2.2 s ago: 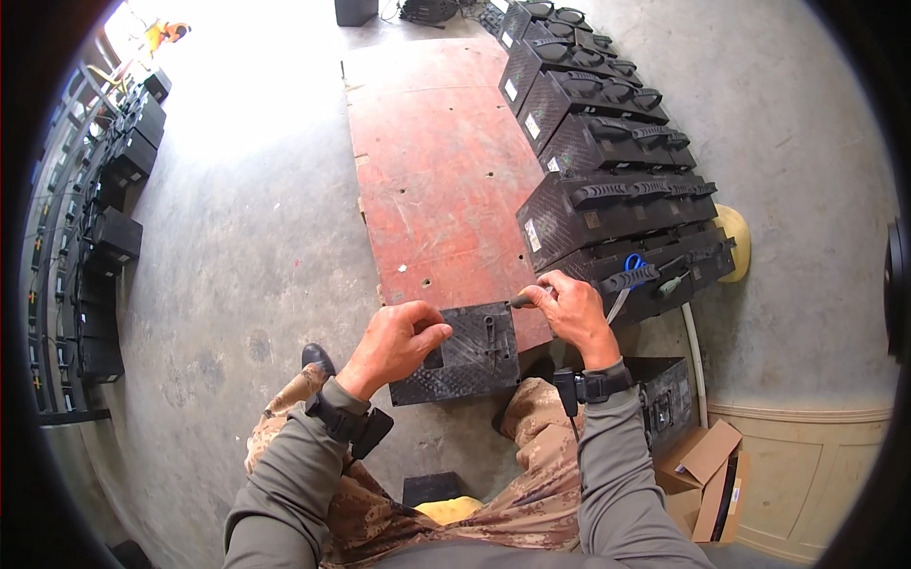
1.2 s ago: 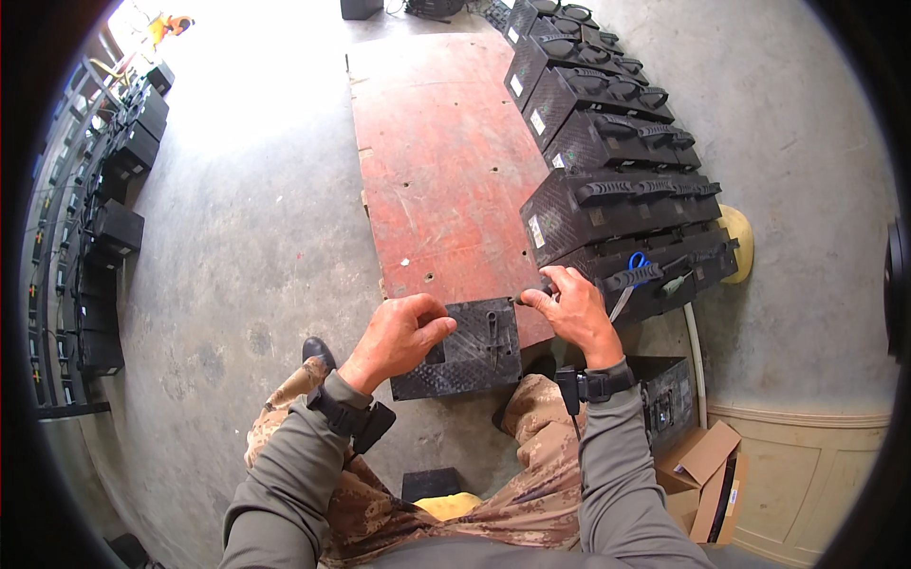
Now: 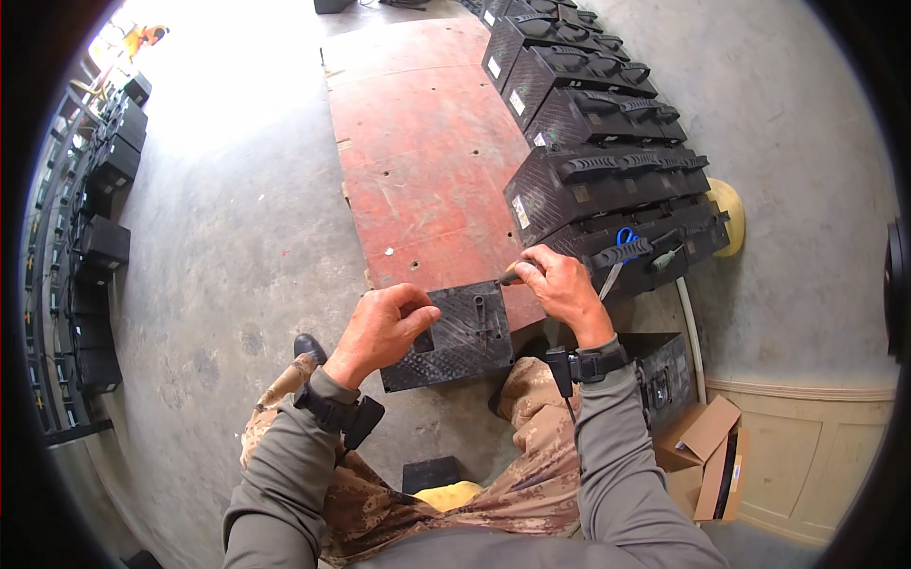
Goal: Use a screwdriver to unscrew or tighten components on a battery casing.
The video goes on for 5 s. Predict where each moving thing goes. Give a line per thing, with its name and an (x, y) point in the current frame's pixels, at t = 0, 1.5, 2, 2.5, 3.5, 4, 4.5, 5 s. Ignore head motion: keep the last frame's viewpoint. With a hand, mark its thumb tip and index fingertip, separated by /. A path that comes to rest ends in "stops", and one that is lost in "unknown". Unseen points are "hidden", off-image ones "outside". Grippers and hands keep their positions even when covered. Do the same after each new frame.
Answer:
right hand: (515, 281)/(529, 262) (520, 279)/(529, 252) (521, 282)/(528, 254) (522, 276)/(530, 255) (527, 276)/(534, 246) stops

